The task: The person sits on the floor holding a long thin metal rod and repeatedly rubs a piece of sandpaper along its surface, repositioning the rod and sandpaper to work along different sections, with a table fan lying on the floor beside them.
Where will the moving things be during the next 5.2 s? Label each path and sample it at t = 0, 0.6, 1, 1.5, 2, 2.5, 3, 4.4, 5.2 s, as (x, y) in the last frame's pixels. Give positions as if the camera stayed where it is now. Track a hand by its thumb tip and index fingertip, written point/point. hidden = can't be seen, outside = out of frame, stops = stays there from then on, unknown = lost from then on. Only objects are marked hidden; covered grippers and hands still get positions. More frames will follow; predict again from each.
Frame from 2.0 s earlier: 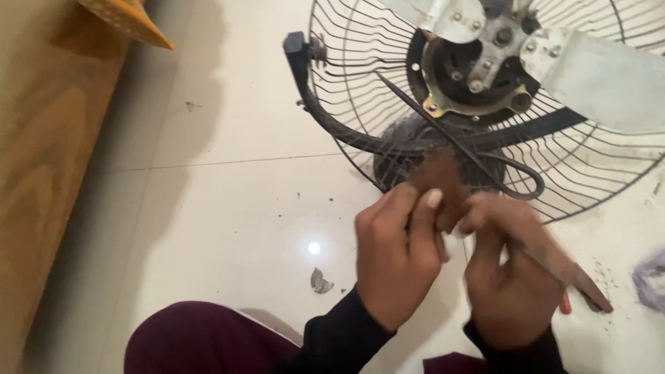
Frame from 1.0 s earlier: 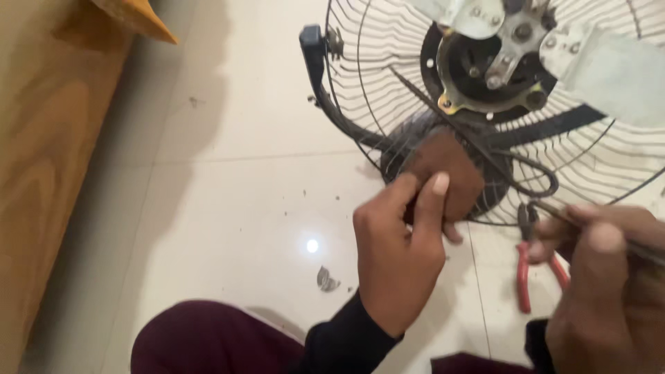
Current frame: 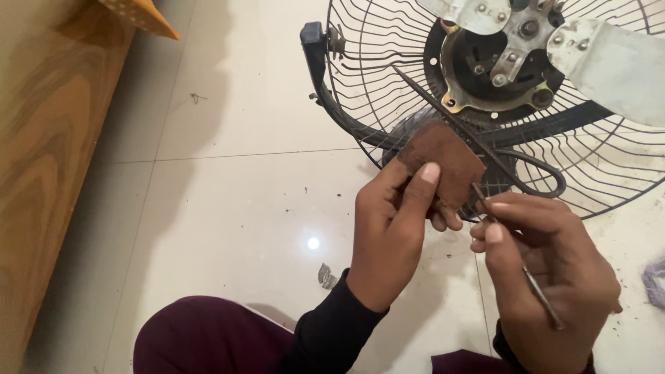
square brown sandpaper piece: (443, 162) (451, 165) (454, 163) (445, 164) (443, 168) (428, 155) (449, 167) (442, 173) (448, 170)
thin metal rod: (517, 258) (585, 252) (539, 262) (515, 267) (497, 262) (542, 276) (525, 232) (506, 225) (471, 225)
left hand: (430, 172)/(451, 158) (443, 177)/(464, 176) (437, 174)/(459, 170) (424, 169)/(451, 167) (428, 177)/(449, 186) (411, 160)/(436, 160) (430, 170)/(450, 177) (427, 175)/(430, 210) (427, 170)/(438, 199)
right hand: (497, 227)/(503, 206) (567, 199)/(566, 196) (520, 227)/(522, 214) (495, 231)/(501, 220) (479, 223)/(486, 219) (528, 225)/(532, 220) (521, 220)/(511, 213) (486, 212)/(496, 206) (471, 221)/(475, 212)

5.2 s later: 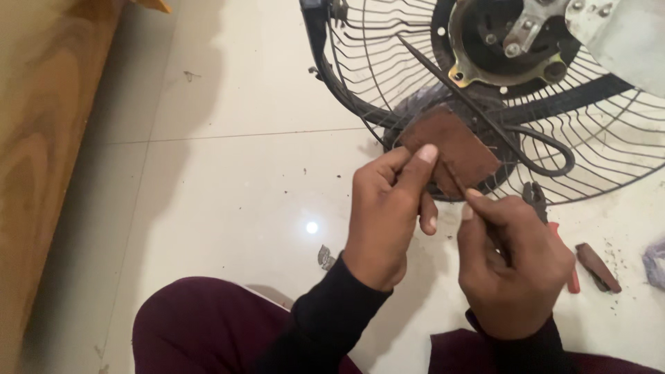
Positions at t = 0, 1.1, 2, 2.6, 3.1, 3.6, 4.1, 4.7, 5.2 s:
square brown sandpaper piece: (451, 151) (437, 156) (462, 147) (458, 153) (437, 159) (439, 149) (450, 161) (452, 159) (438, 161)
thin metal rod: (473, 207) (481, 217) (494, 197) (500, 200) (476, 208) (516, 208) (501, 209) (479, 206) (458, 213)
left hand: (430, 150)/(440, 180) (425, 151)/(432, 183) (445, 160)/(461, 171) (444, 163)/(456, 180) (427, 157)/(431, 189) (421, 157)/(433, 173) (439, 167)/(450, 183) (435, 170)/(458, 175) (426, 170)/(438, 197)
right hand: (473, 203)/(478, 193) (472, 210)/(474, 208) (493, 208)/(505, 186) (485, 195)/(499, 198) (475, 203)/(481, 201) (502, 199)/(518, 194) (472, 198)/(483, 194) (473, 211)/(484, 195) (462, 215)/(470, 208)

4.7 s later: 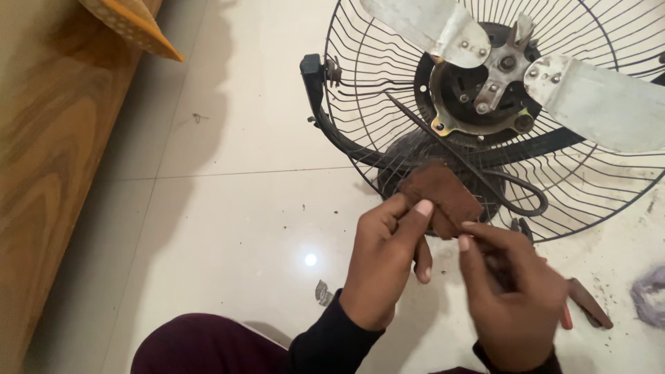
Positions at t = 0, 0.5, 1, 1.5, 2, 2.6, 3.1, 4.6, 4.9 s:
square brown sandpaper piece: (442, 196) (429, 198) (434, 197) (442, 193) (453, 207) (464, 220) (455, 207) (447, 195) (474, 217)
thin metal rod: (470, 241) (450, 247) (469, 237) (471, 236) (484, 249) (511, 244) (511, 244) (480, 229) (526, 229)
left hand: (426, 206)/(448, 211) (417, 206)/(429, 232) (421, 211)/(441, 224) (434, 210)/(451, 212) (431, 231)/(445, 206) (445, 235)/(459, 217) (445, 218)/(445, 244) (440, 211)/(457, 229) (457, 226)/(459, 247)
right hand: (464, 245)/(474, 230) (454, 250)/(461, 243) (462, 241)/(470, 233) (466, 242)/(476, 232) (475, 249)/(479, 241) (498, 223)/(506, 223) (509, 248)/(512, 239) (495, 244)/(482, 221) (544, 234)/(525, 196)

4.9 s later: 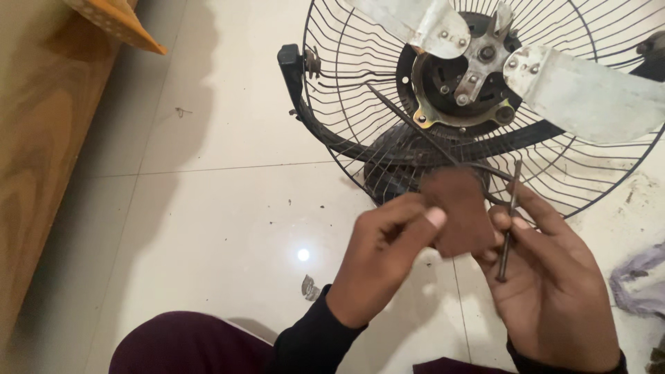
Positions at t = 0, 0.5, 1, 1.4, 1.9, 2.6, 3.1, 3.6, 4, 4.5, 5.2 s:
square brown sandpaper piece: (458, 210) (489, 269) (490, 268) (484, 227) (504, 233) (490, 249) (502, 229) (494, 211) (478, 208) (485, 207) (499, 193)
thin metal rod: (510, 221) (506, 209) (475, 215) (458, 183) (481, 198) (493, 212) (479, 199) (468, 201) (470, 189) (464, 220) (464, 204)
left hand: (441, 219)/(444, 239) (472, 274)/(471, 267) (468, 270)/(463, 272) (464, 231)/(461, 218) (443, 207)/(455, 194) (463, 229)/(457, 246) (449, 217)/(443, 241) (454, 226)/(457, 242) (441, 220)/(444, 234) (452, 230)/(450, 249) (446, 215)/(444, 237)
right hand: (527, 226)/(509, 188) (505, 227)/(509, 185) (495, 225)/(474, 203) (523, 215)/(465, 199) (525, 218)/(489, 201) (487, 226)/(463, 226) (511, 236)/(494, 198) (496, 218)/(496, 194) (480, 232)/(468, 183) (481, 248)/(477, 189) (472, 225)/(472, 175)

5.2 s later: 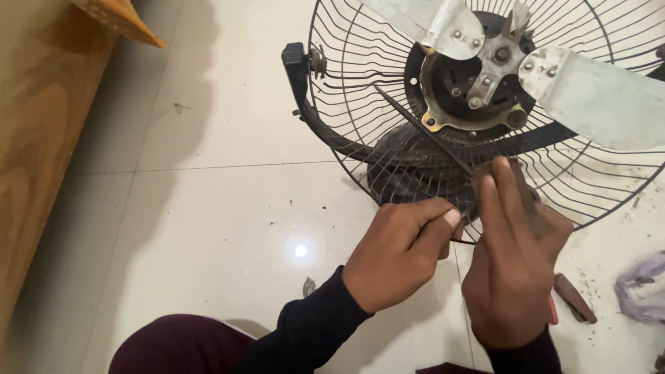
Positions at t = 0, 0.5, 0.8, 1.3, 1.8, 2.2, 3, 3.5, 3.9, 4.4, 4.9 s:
square brown sandpaper piece: (506, 197) (496, 208) (501, 202) (477, 222) (474, 234) (506, 228) (519, 226) (519, 223) (492, 219) (456, 246) (434, 258)
thin metal rod: (470, 208) (444, 170) (496, 196) (500, 204) (504, 221) (517, 222) (549, 211) (563, 209) (533, 200) (453, 201) (431, 199)
left hand: (451, 218)/(448, 240) (436, 187)/(445, 209) (461, 222)/(458, 236) (457, 223)/(453, 240) (458, 239)/(441, 269) (473, 251)/(465, 283) (481, 252)/(496, 262) (480, 249)/(483, 275) (467, 240)/(470, 271) (451, 211)/(456, 196) (434, 196)/(441, 214)
right hand: (477, 229)/(479, 179) (488, 242)/(489, 192) (525, 231)/(505, 197) (536, 245)/(478, 231) (498, 250)/(470, 223) (517, 231)/(479, 238) (544, 226)/(493, 242) (549, 217)/(496, 230) (509, 217)/(473, 223) (465, 235)/(447, 247) (447, 251)/(430, 252)

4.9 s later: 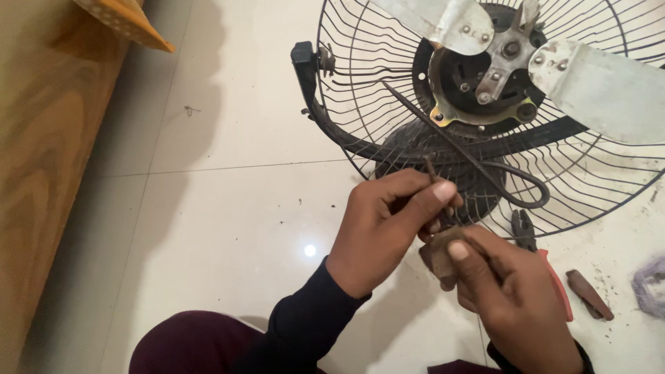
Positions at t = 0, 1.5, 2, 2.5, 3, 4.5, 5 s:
square brown sandpaper piece: (445, 256) (453, 242) (483, 253) (464, 263) stops
thin metal rod: (441, 195) (458, 215) (489, 234) (478, 232) (467, 231) (470, 231) (461, 222)
left hand: (444, 193)/(451, 210) (443, 194)/(453, 201) (475, 226)/(484, 232) (489, 214)/(488, 216) (459, 213)/(468, 225) (459, 208)/(469, 220) (449, 195)/(460, 204)
right hand: (458, 248)/(441, 249) (458, 240)/(457, 227) (477, 257)/(483, 224) (471, 261)/(462, 243) (475, 254)/(460, 257) (470, 260)/(461, 272) (474, 256)/(462, 269)

